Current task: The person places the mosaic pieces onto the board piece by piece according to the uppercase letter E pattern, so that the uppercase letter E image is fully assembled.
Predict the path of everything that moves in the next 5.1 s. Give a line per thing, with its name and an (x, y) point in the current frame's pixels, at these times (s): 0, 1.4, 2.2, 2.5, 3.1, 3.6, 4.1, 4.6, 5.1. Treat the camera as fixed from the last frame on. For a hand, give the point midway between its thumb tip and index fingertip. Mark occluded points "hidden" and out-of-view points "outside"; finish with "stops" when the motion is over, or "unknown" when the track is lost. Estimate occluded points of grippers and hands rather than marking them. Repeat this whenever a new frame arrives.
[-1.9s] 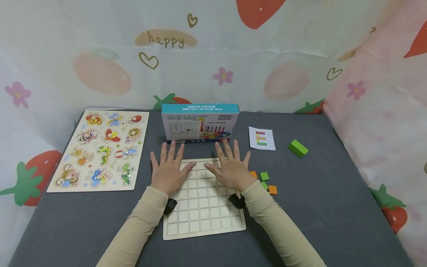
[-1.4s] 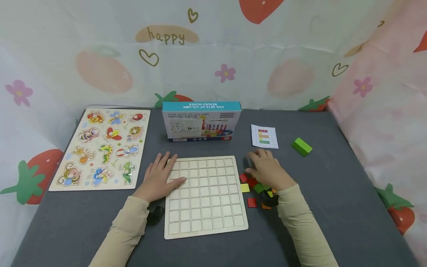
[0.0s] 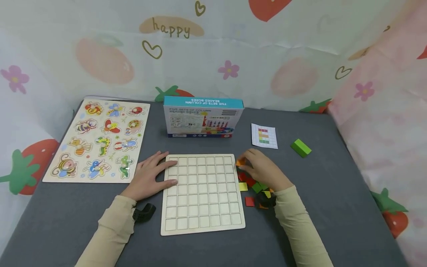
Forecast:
orange square tile: (240, 162) (192, 169) stops
green square tile: (265, 174) (265, 174) (265, 174) (265, 174) (264, 172) (257, 168) (222, 164) (203, 169) (202, 169)
right hand: (235, 163) (190, 169) (236, 161) (256, 167) (258, 171) (253, 168) (221, 165) (202, 168) (200, 169)

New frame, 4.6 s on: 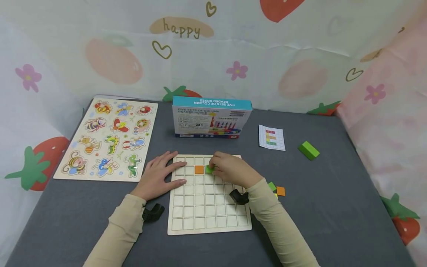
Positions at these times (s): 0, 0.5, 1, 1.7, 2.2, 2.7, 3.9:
red square tile: hidden hidden hidden hidden (258, 183) (258, 179) (224, 168)
right hand: (209, 169) (206, 169) (207, 169) (241, 170) (251, 181) (253, 176) (221, 168)

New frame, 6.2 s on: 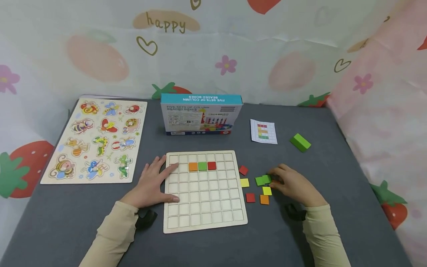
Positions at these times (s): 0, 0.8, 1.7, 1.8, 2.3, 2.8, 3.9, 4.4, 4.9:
green square tile: (266, 179) (267, 175) (206, 172) (201, 174) (197, 174) stops
orange square tile: (277, 184) (277, 184) (277, 184) (277, 184) (277, 184) (277, 184) (277, 184) (276, 179) (237, 176)
left hand: (179, 177) (181, 174) (184, 170) stops
right hand: (263, 178) (260, 175) (207, 171) (202, 172) (198, 173) (197, 174) (270, 184) (269, 179) (235, 177)

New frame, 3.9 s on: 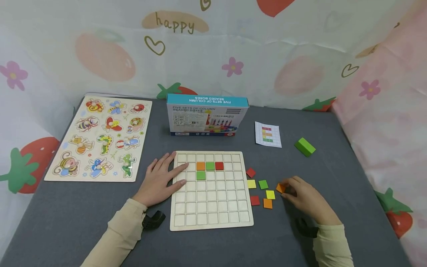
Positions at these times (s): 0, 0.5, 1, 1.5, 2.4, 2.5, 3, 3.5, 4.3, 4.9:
orange square tile: (281, 188) (280, 183) (241, 179) (205, 183) (201, 185) stops
red square tile: (251, 173) (251, 173) (251, 173) (251, 173) (251, 173) (251, 173) (251, 173) (251, 173) (252, 169) (222, 180)
right hand: (273, 188) (273, 182) (238, 180) (206, 183) (200, 185) (200, 185) (230, 176) (250, 175) (247, 169) (221, 179)

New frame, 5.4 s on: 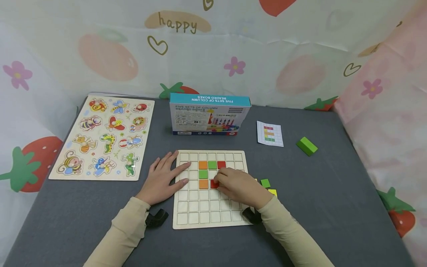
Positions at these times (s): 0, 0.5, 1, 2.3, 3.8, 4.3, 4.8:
green square tile: (266, 183) (266, 183) (266, 183) (266, 178) (224, 183) stops
right hand: (213, 183) (212, 182) (220, 180) (260, 177) (222, 181) (221, 183) (255, 183)

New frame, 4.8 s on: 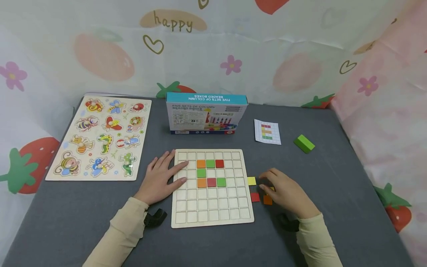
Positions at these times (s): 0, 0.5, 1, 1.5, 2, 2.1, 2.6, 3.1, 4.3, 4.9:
yellow square tile: (270, 190) (270, 190) (271, 187) (252, 181) (210, 192) (206, 193) (202, 193) stops
right hand: (253, 181) (262, 187) (264, 185) (248, 182) (211, 190) (207, 191) (201, 192) (202, 192) (247, 180) (246, 179)

